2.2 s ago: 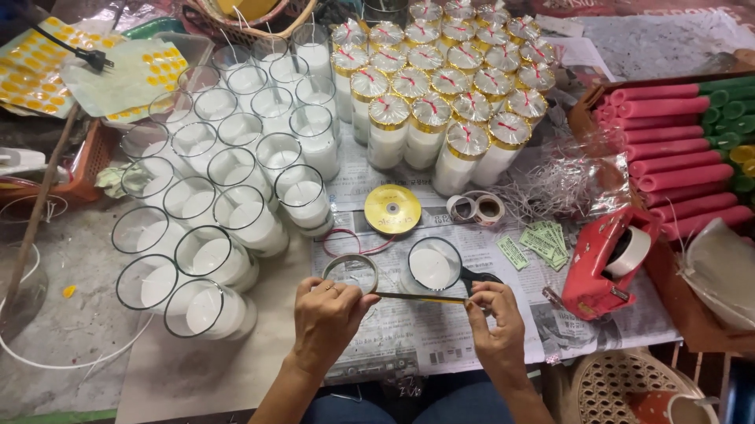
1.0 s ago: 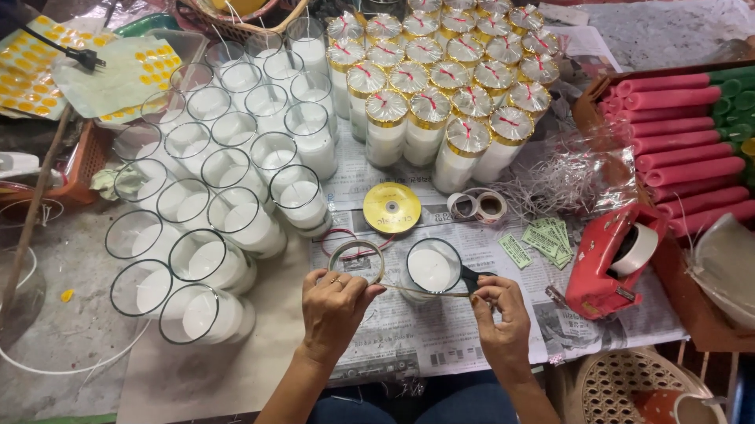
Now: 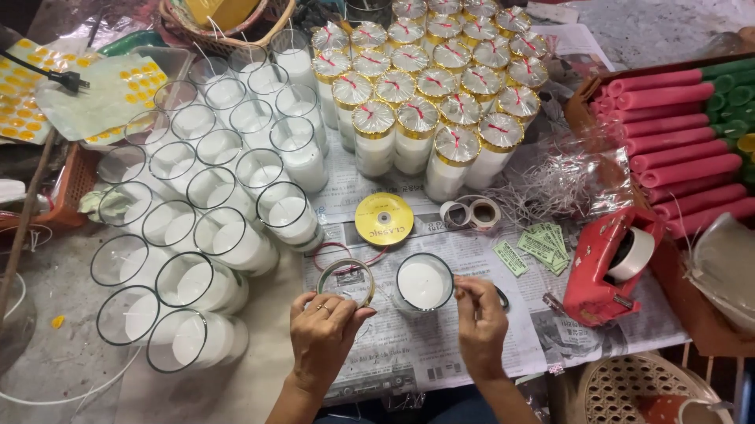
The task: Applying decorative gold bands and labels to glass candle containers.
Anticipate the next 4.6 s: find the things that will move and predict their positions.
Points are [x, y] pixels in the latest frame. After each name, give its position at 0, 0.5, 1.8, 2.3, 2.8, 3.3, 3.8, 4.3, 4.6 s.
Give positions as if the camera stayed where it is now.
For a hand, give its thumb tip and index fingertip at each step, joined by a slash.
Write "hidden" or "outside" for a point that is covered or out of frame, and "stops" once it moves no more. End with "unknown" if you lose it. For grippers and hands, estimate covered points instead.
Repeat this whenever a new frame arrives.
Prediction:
thin roll of gold tape: [346, 284] [345, 273] [365, 287] [374, 249] [368, 261] [370, 299] [351, 257] [361, 258] [363, 261]
left hand: [373, 308]/[354, 314] [375, 297]/[354, 302] [405, 308]/[381, 315] [390, 275]/[372, 277] [394, 287]/[376, 290] [405, 311]/[393, 322] [372, 287]/[357, 286] [382, 289]/[368, 287] [386, 292]/[370, 293]
right hand: [459, 296]/[457, 285] [403, 313]/[444, 262] [396, 306]/[448, 272] [414, 319]/[445, 263] [412, 325]/[444, 249] [415, 330]/[440, 256] [406, 316]/[451, 267] [414, 328]/[411, 257] [404, 326]/[439, 258]

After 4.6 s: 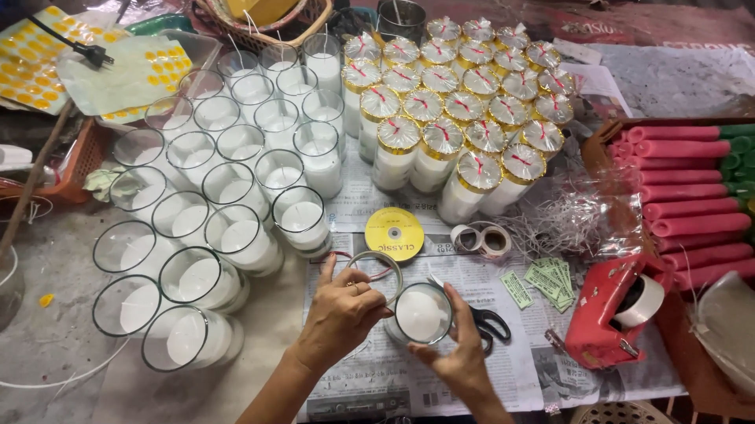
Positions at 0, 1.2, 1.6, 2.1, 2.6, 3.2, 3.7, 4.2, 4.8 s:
white candle in clear glass: [421, 316] [425, 318] [421, 306] [428, 307] [420, 306] [415, 300] [413, 298] [415, 309] [409, 309]
thin roll of gold tape: [374, 278] [387, 266] [364, 287] [372, 292] [357, 259] [360, 274] [357, 289] [354, 258] [360, 273]
left hand: [395, 313]/[378, 312] [399, 301]/[383, 298] [397, 317]/[377, 317] [403, 317]/[385, 325] [369, 291]/[355, 294] [390, 305]/[369, 308] [387, 310]/[373, 319] [366, 292]/[351, 292] [383, 306]/[367, 302]
right hand: [408, 349]/[449, 283] [413, 349]/[437, 287] [430, 340]/[422, 272] [396, 331]/[459, 290] [397, 326]/[439, 280] [416, 337]/[417, 265] [385, 317]/[444, 277] [396, 333]/[437, 280] [409, 353]/[406, 268]

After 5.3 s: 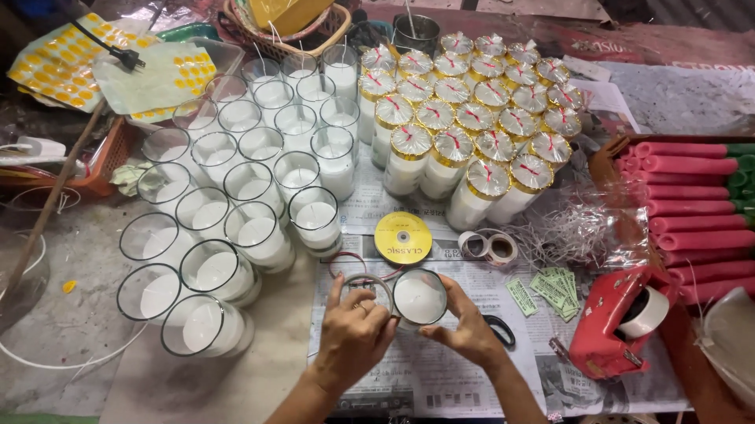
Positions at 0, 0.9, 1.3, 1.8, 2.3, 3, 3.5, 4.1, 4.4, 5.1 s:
thin roll of gold tape: [363, 299] [382, 249] [370, 264] [361, 276] [358, 298] [370, 256] [369, 269] [370, 266] [369, 264] [374, 261]
black-handled scissors: [493, 327] [493, 327] [493, 327] [493, 327] [493, 327] [493, 327] [476, 323] [497, 294] [445, 300] [399, 298]
left hand: [395, 318]/[385, 324] [388, 277]/[374, 278] [383, 293]/[371, 290] [388, 307]/[372, 308] [388, 317]/[376, 326] [386, 283]/[372, 282] [383, 292]/[375, 296] [374, 295]/[373, 296] stops
right hand: [415, 332]/[428, 278] [405, 334]/[437, 280] [405, 344]/[408, 274] [409, 334]/[426, 282] [390, 327]/[441, 276] [397, 327]/[432, 280] [477, 338]/[482, 313] [515, 325]/[509, 285] [499, 318]/[479, 283] [409, 298]/[413, 272]

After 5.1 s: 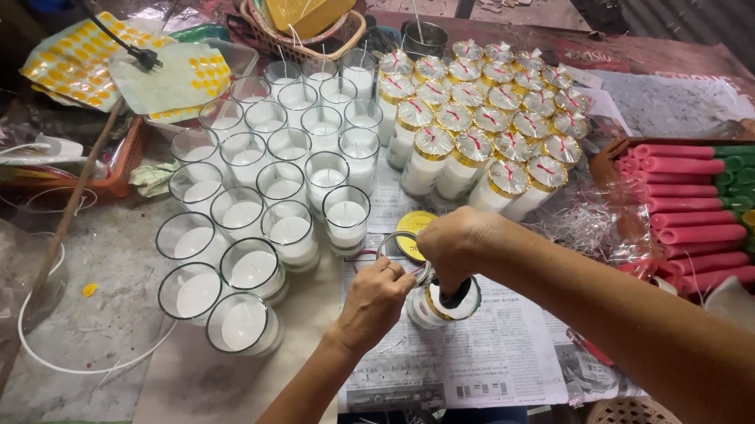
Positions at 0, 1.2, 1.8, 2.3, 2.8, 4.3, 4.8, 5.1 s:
white candle in clear glass: [445, 302] [443, 290] [441, 277] stops
thin roll of gold tape: [403, 256] [356, 293] stops
black-handled scissors: [449, 286] [506, 300] stops
left hand: [404, 284]/[404, 290] [435, 320]/[432, 260] [436, 328]/[394, 274] [413, 334]/[380, 288] [401, 334]/[373, 291] [434, 310]/[436, 308] [427, 298]/[426, 296] [426, 292]/[425, 289]
right hand: [447, 289]/[447, 265] [423, 349]/[458, 301] [652, 341]/[658, 330] [641, 329]/[640, 328] [626, 367]/[624, 367] [460, 318]/[456, 317] [461, 306]/[460, 302] [457, 302]/[458, 299]

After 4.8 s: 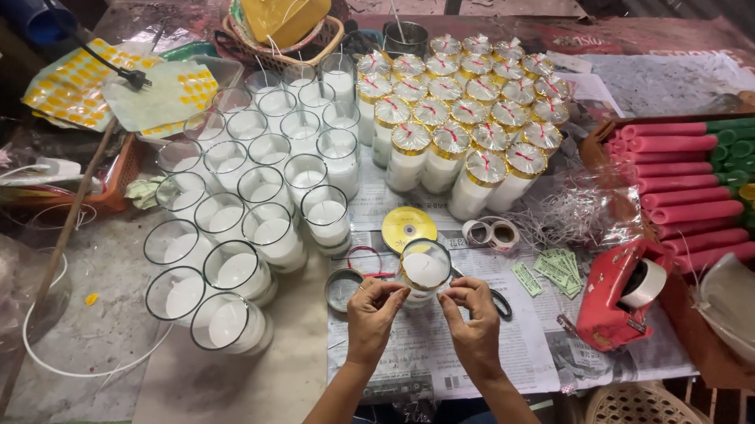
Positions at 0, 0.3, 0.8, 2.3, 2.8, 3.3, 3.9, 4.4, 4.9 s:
left hand: [408, 291]/[408, 289] [408, 285]/[406, 282] [407, 281]/[403, 276] [436, 274]/[430, 279] [429, 290]/[419, 271] [384, 292]/[380, 278] [425, 294]/[394, 230] [428, 299]/[384, 249] [425, 306]/[421, 307]
right hand: [442, 297]/[442, 293] [440, 294]/[441, 291] [439, 290]/[453, 279] [549, 297]/[553, 282] [640, 315]/[640, 321] [638, 347]/[641, 346] [572, 336]/[567, 333] [459, 293]/[448, 308] [463, 291]/[450, 292]

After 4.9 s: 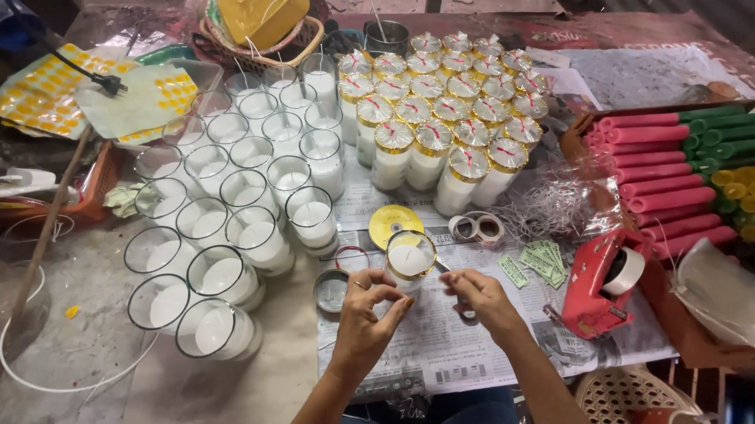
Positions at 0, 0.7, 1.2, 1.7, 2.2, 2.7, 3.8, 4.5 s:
left hand: [412, 301]/[408, 302] [399, 290]/[396, 287] [396, 281]/[393, 279] [394, 271]/[391, 268] [395, 281]/[392, 277] [402, 274]/[403, 277] [400, 288]/[393, 268] [401, 290]/[379, 241]
right hand: [450, 285]/[437, 287] [435, 288]/[434, 289] [433, 281]/[433, 281] [430, 276]/[439, 266] [430, 286]/[431, 281] [415, 277]/[422, 277] [633, 297]/[637, 291] [565, 325]/[563, 324]

